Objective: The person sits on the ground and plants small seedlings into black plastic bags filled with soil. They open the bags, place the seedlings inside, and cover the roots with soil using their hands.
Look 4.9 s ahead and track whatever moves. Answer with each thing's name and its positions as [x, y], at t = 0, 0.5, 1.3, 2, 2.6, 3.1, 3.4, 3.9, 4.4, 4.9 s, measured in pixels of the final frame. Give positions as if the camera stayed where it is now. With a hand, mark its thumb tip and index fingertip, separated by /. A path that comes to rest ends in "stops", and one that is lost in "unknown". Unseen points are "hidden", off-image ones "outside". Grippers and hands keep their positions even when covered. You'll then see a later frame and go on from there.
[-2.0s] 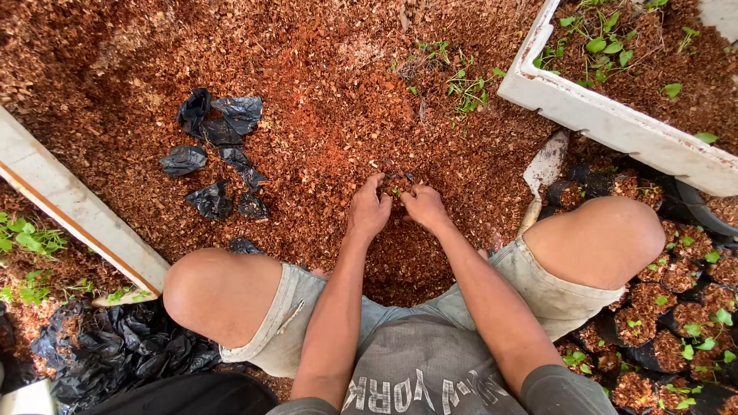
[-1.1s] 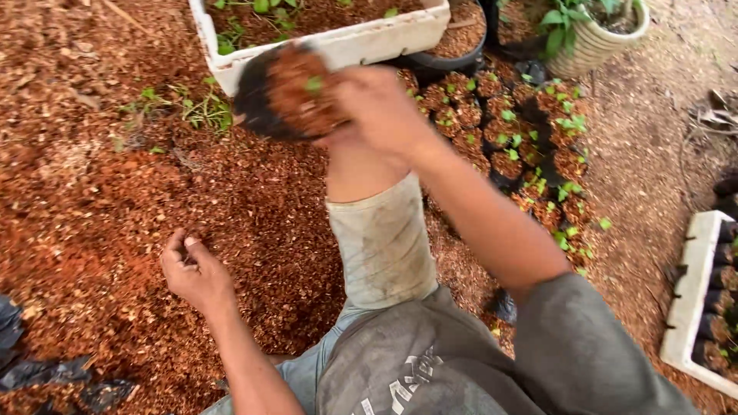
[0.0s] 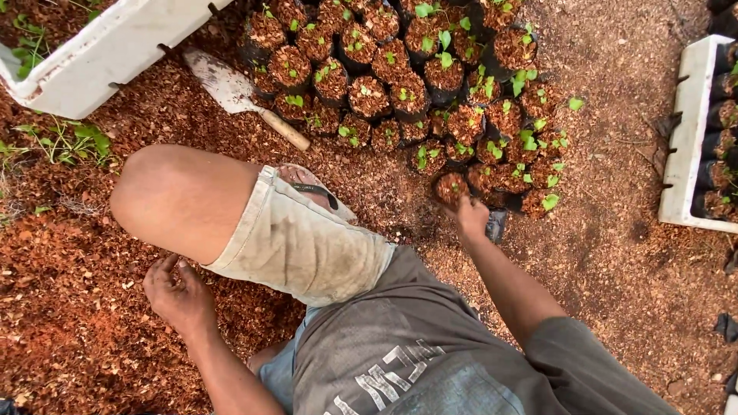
soil-filled black bag with leafy seedling: [496, 225] [492, 225] [498, 214] [482, 190] hidden hidden hidden hidden hidden hidden
small black plastic planting bag: outside outside outside outside outside outside [7, 409] [0, 351] [18, 351] outside
left hand: [178, 265]/[174, 256] [192, 271]/[186, 262] [198, 272]/[194, 261] [186, 278]/[176, 274] [80, 381]/[53, 380] outside outside [8, 382]/outside [3, 404]/outside outside/[6, 385]
right hand: [461, 199]/[470, 201] [511, 226]/[510, 219] [504, 225]/[497, 226] [479, 205]/[473, 216] [309, 212]/[307, 240] outside outside outside [11, 328]/[10, 339] [13, 355]/[3, 362]

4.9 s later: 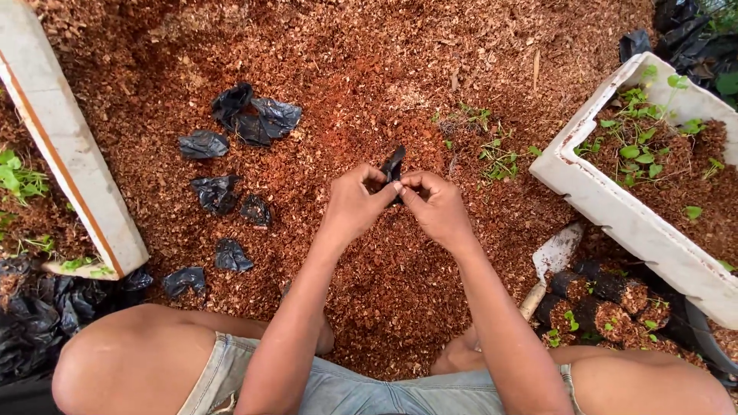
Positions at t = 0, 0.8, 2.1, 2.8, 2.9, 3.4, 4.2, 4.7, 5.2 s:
small black plastic planting bag: [392, 175] [403, 183] [375, 200] [336, 168] [338, 167] [356, 164] [368, 145] [405, 185] [397, 228]
left hand: [395, 195]/[386, 192] [385, 192]/[384, 187] [359, 197]/[361, 191] [315, 160]/[314, 153] [318, 159]/[317, 151] [337, 158]/[337, 148] [352, 123]/[350, 110] [386, 180]/[387, 192] [383, 218]/[385, 229]
right hand: [403, 191]/[398, 186] [416, 190]/[416, 188] [398, 202]/[384, 198] [364, 227]/[369, 215] [380, 185]/[384, 171] [372, 117]/[389, 100] [319, 227]/[326, 202] [380, 277]/[392, 269] [454, 197]/[449, 186]

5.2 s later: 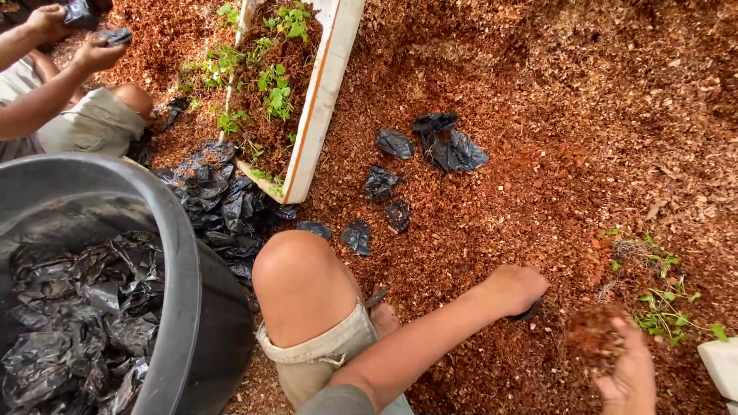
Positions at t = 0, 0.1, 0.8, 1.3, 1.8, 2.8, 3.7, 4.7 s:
small black plastic planting bag: [527, 309] [526, 307] [527, 303] [554, 308] [544, 309] [527, 300] [536, 306] [527, 309]
left hand: [523, 293]/[521, 304] [513, 297]/[520, 302] [503, 304]/[512, 306] [541, 315]/[544, 309] [544, 299]/[546, 309] [514, 298]/[535, 294] [513, 307]/[537, 296] [512, 300]/[522, 299]
right hand: [612, 321]/[606, 306] [634, 315]/[622, 298] [553, 309]/[554, 306] [548, 304]/[555, 296] [553, 315]/[548, 308] [561, 325]/[566, 311] [561, 306]/[573, 290] [543, 342]/[536, 326]

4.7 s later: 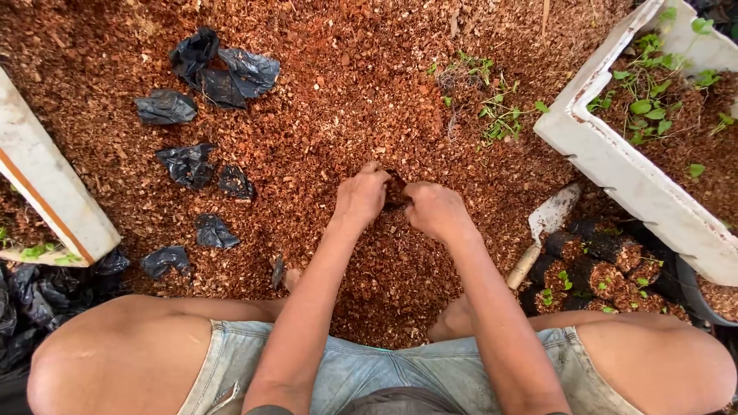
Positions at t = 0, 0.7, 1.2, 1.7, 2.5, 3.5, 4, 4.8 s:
left hand: [382, 191]/[390, 182] [386, 184]/[383, 177] [387, 193]/[386, 187] [387, 202]/[395, 202] [398, 188]/[401, 191] [389, 189]/[391, 184] [390, 195]/[388, 188] [392, 190]/[383, 183]
right hand: [417, 215]/[407, 203] [404, 218]/[395, 219] [397, 214]/[401, 221] [387, 232]/[397, 205] [409, 223]/[410, 214] [408, 224]/[408, 205] [410, 224]/[402, 209] [411, 206]/[408, 197]

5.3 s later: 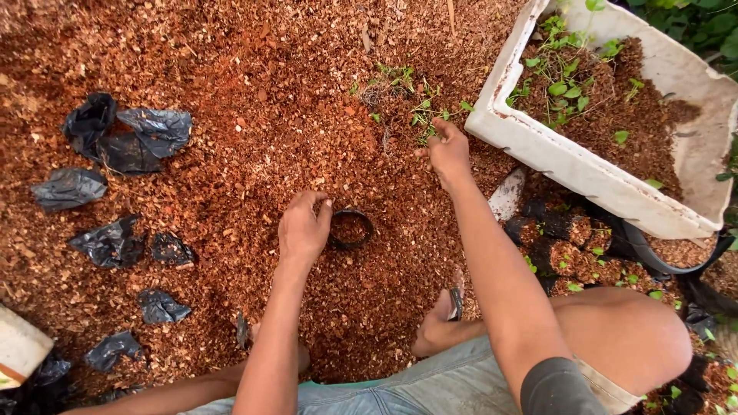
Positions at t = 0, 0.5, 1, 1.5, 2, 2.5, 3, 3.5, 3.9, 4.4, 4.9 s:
small green seedling: [438, 124] [457, 113] [364, 202] [359, 218] [351, 216] [353, 220] [363, 236] [379, 254] [357, 212] [348, 202] [350, 213]
left hand: [328, 207]/[329, 199] [324, 197]/[328, 191] [342, 237]/[346, 218] [345, 230]/[349, 229] [341, 237]/[344, 237] [341, 241]/[349, 235] [348, 251]/[352, 240] [359, 252]/[354, 234] [351, 234]/[351, 230] [342, 230]/[342, 230] [335, 236]/[343, 226]
right hand: [432, 141]/[435, 126] [452, 124]/[445, 115] [361, 232]/[363, 222] [376, 223]/[376, 217] [387, 283]/[379, 255] [362, 238]/[350, 214] [336, 213]/[329, 208] [361, 195]/[347, 198] [380, 260]/[399, 237] [389, 269]/[387, 249] [378, 241]/[368, 219]

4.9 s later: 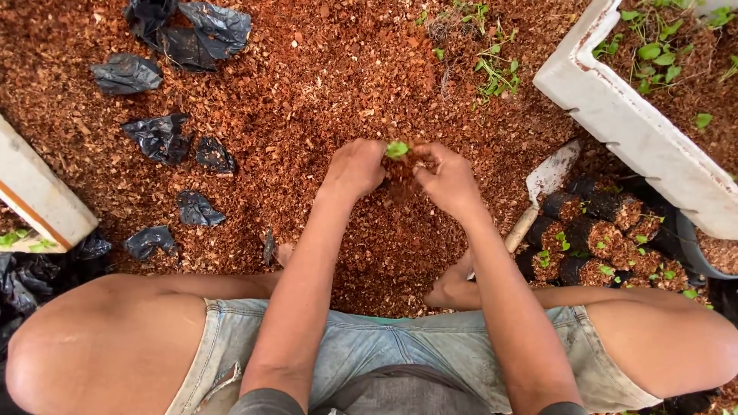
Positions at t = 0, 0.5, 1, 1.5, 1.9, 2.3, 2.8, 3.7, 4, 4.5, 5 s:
small black plastic planting bag: [397, 172] [399, 171] [400, 172] [399, 172] [400, 172] [400, 175] [377, 166] [400, 173] [390, 174] stops
small green seedling: [395, 150] [403, 153] [408, 153] [409, 149] [400, 147] [408, 152] [420, 197] [411, 154] [405, 169] stops
left hand: [377, 170]/[385, 162] [385, 168]/[391, 170] [374, 170]/[382, 164] [385, 168]/[389, 160] [381, 171]/[384, 162] [382, 168]/[388, 161] [393, 190]/[395, 183] [384, 169]/[387, 160] [363, 163]/[371, 152] [369, 170]/[377, 159] [369, 170]/[375, 155]
right hand: [421, 180]/[414, 156] [416, 172]/[404, 129] [410, 206]/[399, 184] [412, 189]/[400, 185] [415, 176]/[410, 161] [387, 212]/[403, 190] [405, 157]/[396, 151] [414, 154]/[405, 145] [422, 179]/[412, 166] [400, 178]/[407, 163] [407, 174]/[408, 162]

